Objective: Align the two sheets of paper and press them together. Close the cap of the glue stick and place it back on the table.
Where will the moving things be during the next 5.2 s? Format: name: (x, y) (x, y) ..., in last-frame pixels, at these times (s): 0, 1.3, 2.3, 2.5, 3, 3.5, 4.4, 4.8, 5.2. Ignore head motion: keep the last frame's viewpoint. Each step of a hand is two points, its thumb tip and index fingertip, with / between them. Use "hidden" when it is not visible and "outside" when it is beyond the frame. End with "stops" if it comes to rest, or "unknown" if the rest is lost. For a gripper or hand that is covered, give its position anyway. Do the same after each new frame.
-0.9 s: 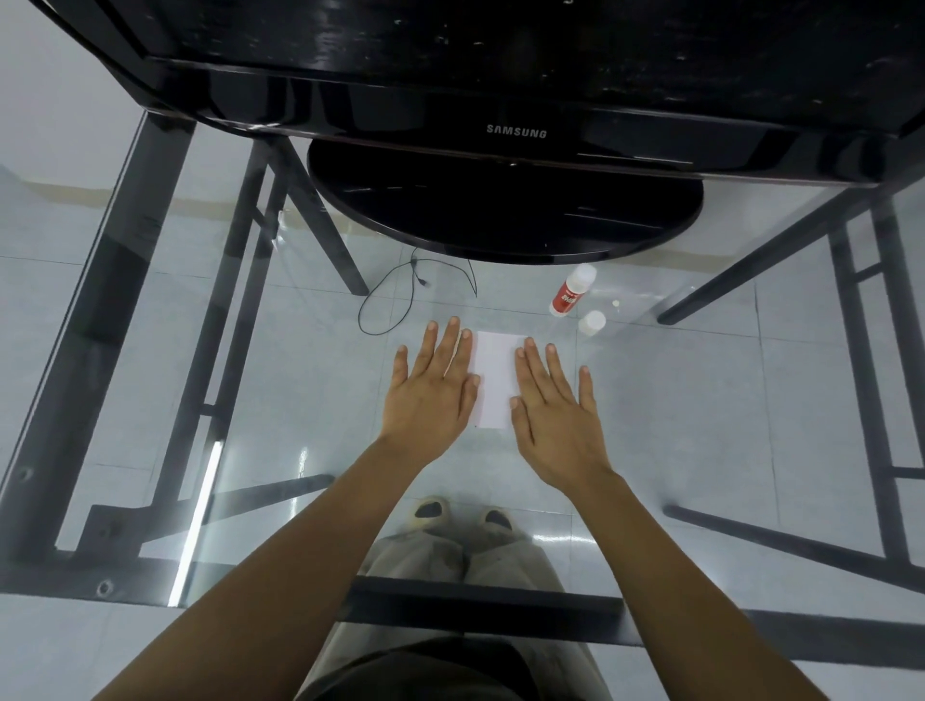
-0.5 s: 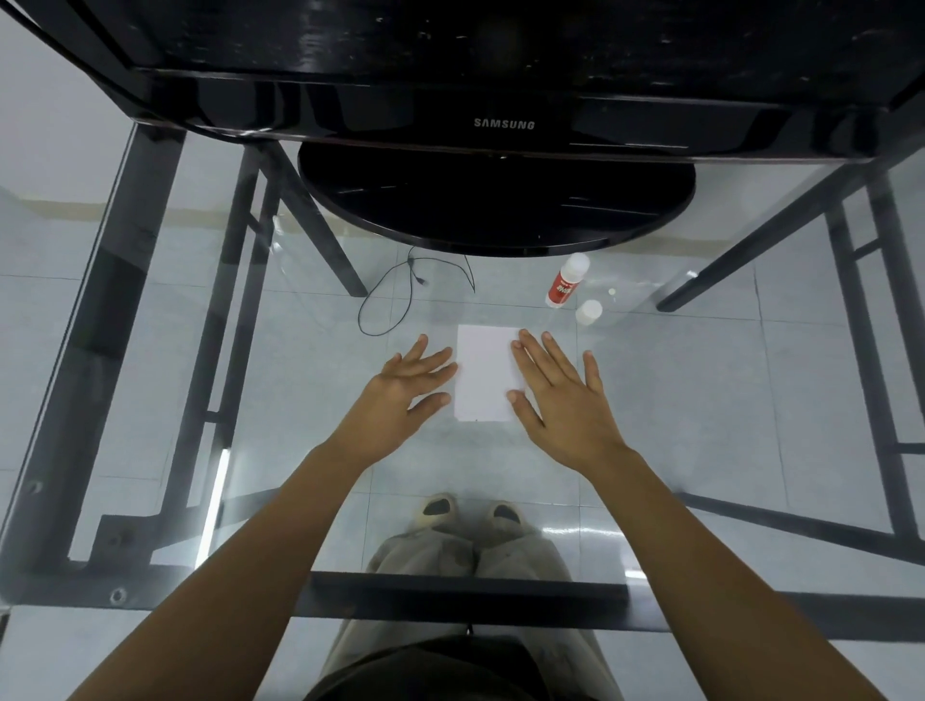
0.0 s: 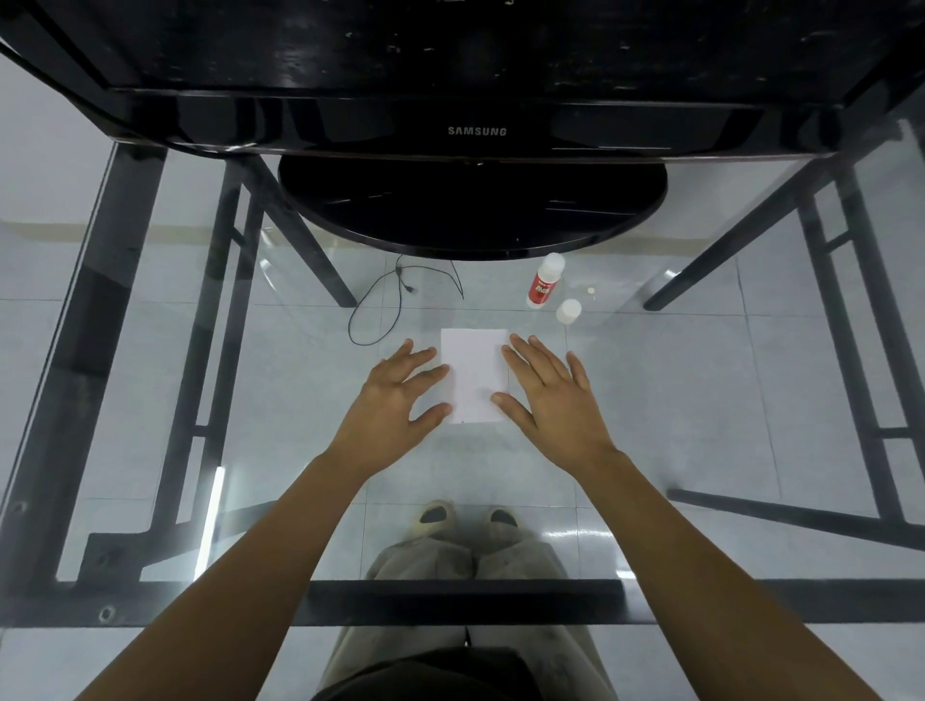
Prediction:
red and white glue stick: (543, 282) (532, 299) (580, 276) (589, 263) (596, 256) (600, 257) (589, 257) (600, 236) (593, 234)
left hand: (446, 407)/(441, 367) (532, 308)/(531, 307) (513, 278)/(534, 306) (524, 269)/(540, 289) (533, 278)/(543, 283) (522, 253)/(551, 293) (525, 246)/(551, 314) (535, 246)/(549, 290) (545, 256)/(553, 268)
right hand: (497, 391)/(507, 342) (603, 340)/(602, 323) (607, 247)/(587, 270) (620, 229)/(594, 253) (628, 222)/(607, 252) (634, 229)/(615, 248) (621, 227)/(607, 232) (628, 206)/(608, 222) (629, 207)/(601, 229)

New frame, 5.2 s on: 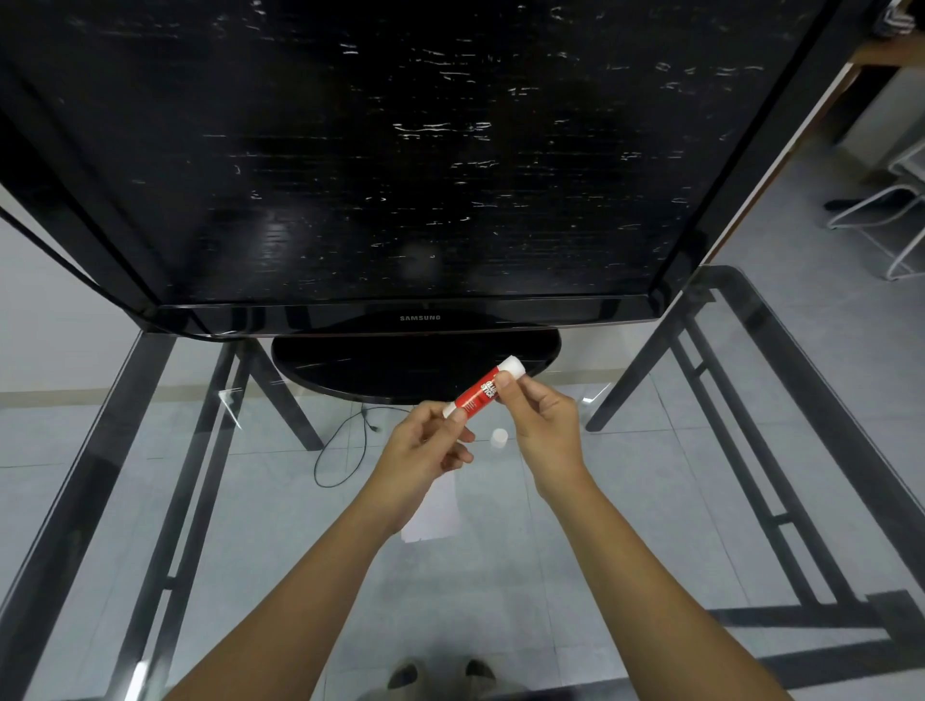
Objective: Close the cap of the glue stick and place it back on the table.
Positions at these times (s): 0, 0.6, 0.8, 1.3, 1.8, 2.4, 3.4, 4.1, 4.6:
red and white glue stick: (483, 390) (487, 393) (480, 401) (457, 404) (449, 408) (466, 412) (467, 413) (479, 427) (476, 431)
white glue stick cap: (499, 438) (499, 438) (499, 438) (497, 418) (496, 398) (502, 384) (493, 390) (484, 415) (481, 419)
left hand: (457, 405)/(468, 410) (464, 407)/(469, 397) (479, 428)/(473, 400) (453, 430)/(440, 403) (446, 435)/(434, 410) (462, 438)/(450, 413) (465, 436)/(453, 412) (384, 466)/(359, 433) (383, 476)/(356, 443)
right hand: (499, 375)/(487, 387) (500, 375)/(492, 385) (493, 385)/(486, 392) (496, 434)/(494, 406) (498, 403)/(502, 383) (507, 392)/(504, 368) (482, 409)/(489, 376) (482, 429)/(481, 411) (479, 443)/(479, 419)

